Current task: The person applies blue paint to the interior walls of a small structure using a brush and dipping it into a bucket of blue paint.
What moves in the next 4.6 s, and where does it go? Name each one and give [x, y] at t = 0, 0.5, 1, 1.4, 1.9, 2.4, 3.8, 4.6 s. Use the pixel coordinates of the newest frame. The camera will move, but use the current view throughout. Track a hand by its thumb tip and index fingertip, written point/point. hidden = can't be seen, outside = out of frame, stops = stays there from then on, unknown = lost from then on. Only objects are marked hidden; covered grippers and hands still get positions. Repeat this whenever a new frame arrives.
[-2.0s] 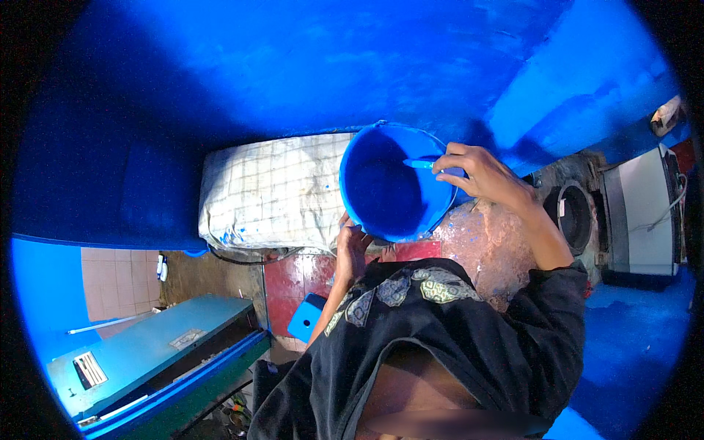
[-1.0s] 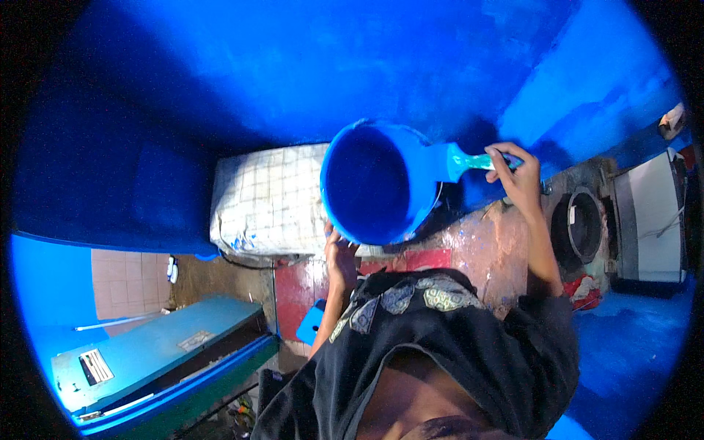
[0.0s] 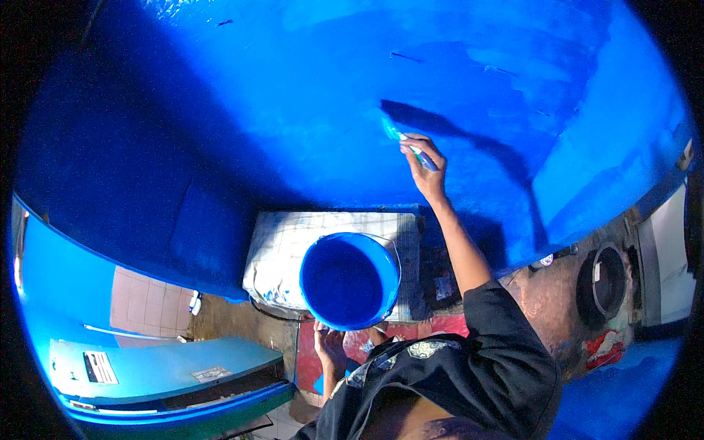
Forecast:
blue plastic paint bucket: [349, 282] [364, 270] [350, 278] [342, 278] [329, 282] [319, 274] [333, 270] [358, 264]
paintbrush with teal handle: [400, 137] [437, 131] [344, 147] [465, 138] [321, 145] [502, 138] [466, 138] [519, 139]
left hand: [314, 328]/[320, 314] [325, 315]/[330, 302] [314, 324]/[320, 310] [307, 325]/[314, 313] [296, 328]/[302, 314] [280, 319]/[292, 308] [289, 315]/[302, 311] [310, 311]/[325, 307]
right hand: [406, 148]/[404, 143] [436, 146]/[436, 141] [349, 159]/[347, 154] [462, 155]/[461, 148] [325, 158]/[322, 153] [500, 156]/[501, 151] [469, 159]/[470, 154] [514, 154]/[516, 150]

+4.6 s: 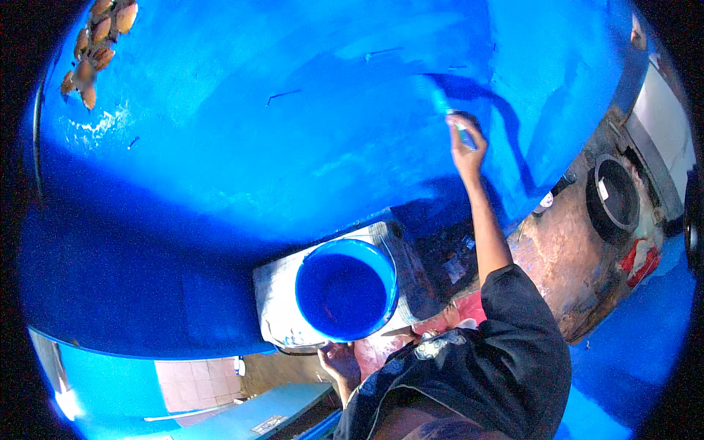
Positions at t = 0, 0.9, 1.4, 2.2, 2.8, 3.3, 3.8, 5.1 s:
paintbrush with teal handle: [445, 108] [456, 123] [392, 127] [375, 138] [440, 102] [372, 142] [383, 148] [439, 130]
right hand: [447, 125]/[447, 120] [456, 139]/[455, 134] [398, 144]/[397, 140] [384, 153]/[383, 149] [438, 121]/[436, 117] [378, 162]/[373, 158] [390, 168]/[386, 164] [441, 148]/[440, 142]

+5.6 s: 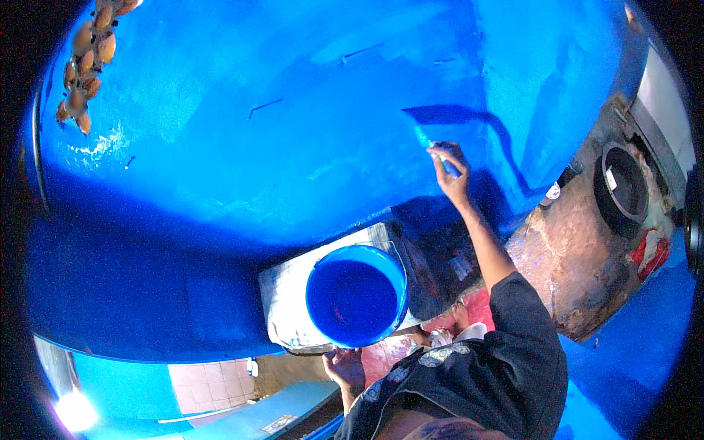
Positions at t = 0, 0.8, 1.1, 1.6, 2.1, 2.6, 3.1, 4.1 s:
blue plastic paint bucket: [356, 296] [373, 287] [398, 273] [422, 267] [417, 266] [417, 267] [402, 275] [396, 283]
paintbrush with teal handle: [427, 143] [375, 277] [403, 271] [418, 264] [436, 267] [440, 255] [452, 272] [443, 244]
left hand: [326, 353]/[336, 340] [342, 338]/[351, 321] [360, 324]/[366, 305] [384, 310]/[383, 289] [379, 307]/[386, 292] [389, 312]/[387, 296] [372, 319]/[373, 300] [373, 326]/[380, 309]
right hand: [438, 154]/[436, 151] [389, 283]/[383, 282] [408, 279]/[407, 277] [417, 270]/[414, 268] [438, 267]/[438, 265] [448, 263]/[444, 259] [465, 282]/[457, 282] [449, 243]/[443, 242]

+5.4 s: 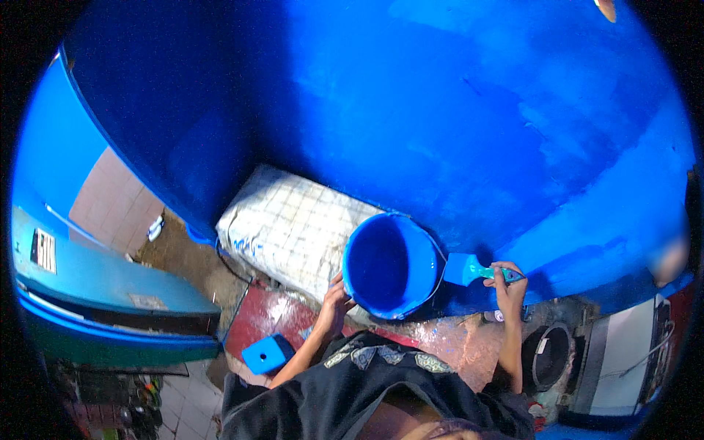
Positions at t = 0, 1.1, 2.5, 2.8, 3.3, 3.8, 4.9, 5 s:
blue plastic paint bucket: [392, 266] [353, 249] [369, 234] [374, 229] [376, 225] [370, 220] stops
paintbrush with teal handle: [477, 271] [550, 14] hidden hidden hidden hidden hidden hidden
left hand: [344, 289]/[354, 277] [296, 289]/[305, 268] [308, 271]/[309, 248] [316, 274]/[315, 244] [300, 259]/[311, 237] [298, 262]/[308, 238] [301, 268]/[311, 241] [305, 267]/[313, 238]
right hand: [497, 269]/[495, 266] [564, 27]/[560, 21] unknown

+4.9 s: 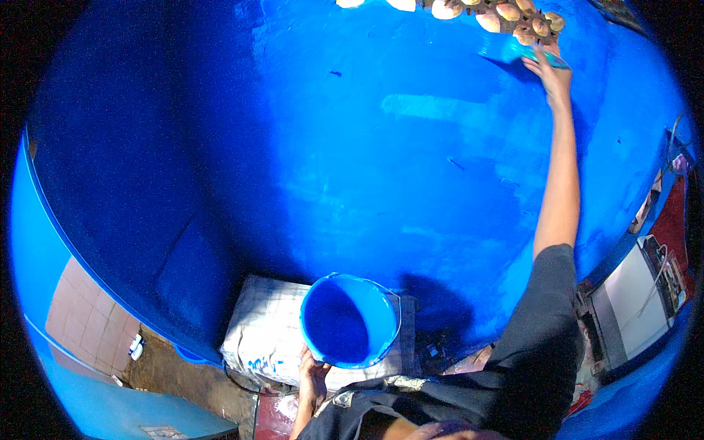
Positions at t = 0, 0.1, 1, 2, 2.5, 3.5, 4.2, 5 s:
paintbrush with teal handle: [521, 51] [549, 65] [501, 79] [414, 116] [528, 135] [437, 132] [498, 159] [443, 164]
right hand: [533, 45]/[533, 43] [555, 56]/[554, 57] [513, 79]/[510, 75] [429, 116]/[425, 111] [527, 137]/[528, 132] [446, 141]/[446, 137] [502, 165]/[503, 160] [456, 172]/[454, 168]

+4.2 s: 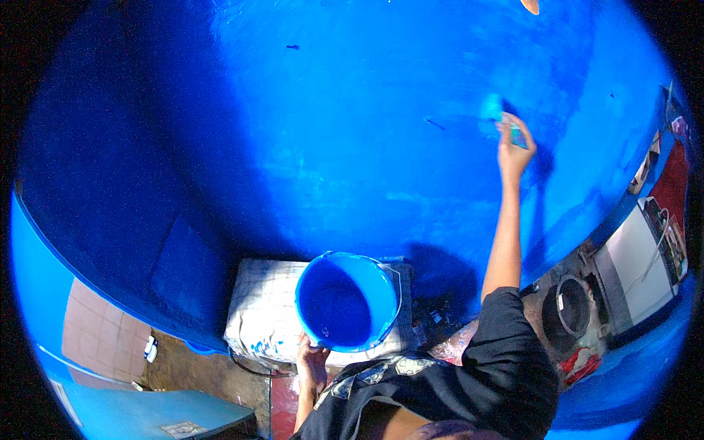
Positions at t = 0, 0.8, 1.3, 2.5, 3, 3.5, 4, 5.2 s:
blue plastic paint bucket: [347, 301] [347, 304] [350, 303] [340, 293] [334, 291] stops
paintbrush with teal handle: [497, 114] [436, 121] [412, 116] [407, 104] [500, 70] [488, 70] [413, 53] [539, 41]
left hand: [310, 342]/[310, 324] [318, 347]/[314, 326] [316, 346]/[313, 324] [301, 345]/[298, 318] [289, 348]/[289, 321] [284, 347]/[285, 325] [293, 345]/[294, 321] [282, 341]/[290, 321]
right hand: [502, 121]/[503, 115] [452, 129]/[449, 125] [423, 126]/[422, 122] [422, 114]/[420, 108] [510, 75]/[509, 72] [503, 76]/[500, 72] [429, 60]/[429, 55] [551, 49]/[549, 46]

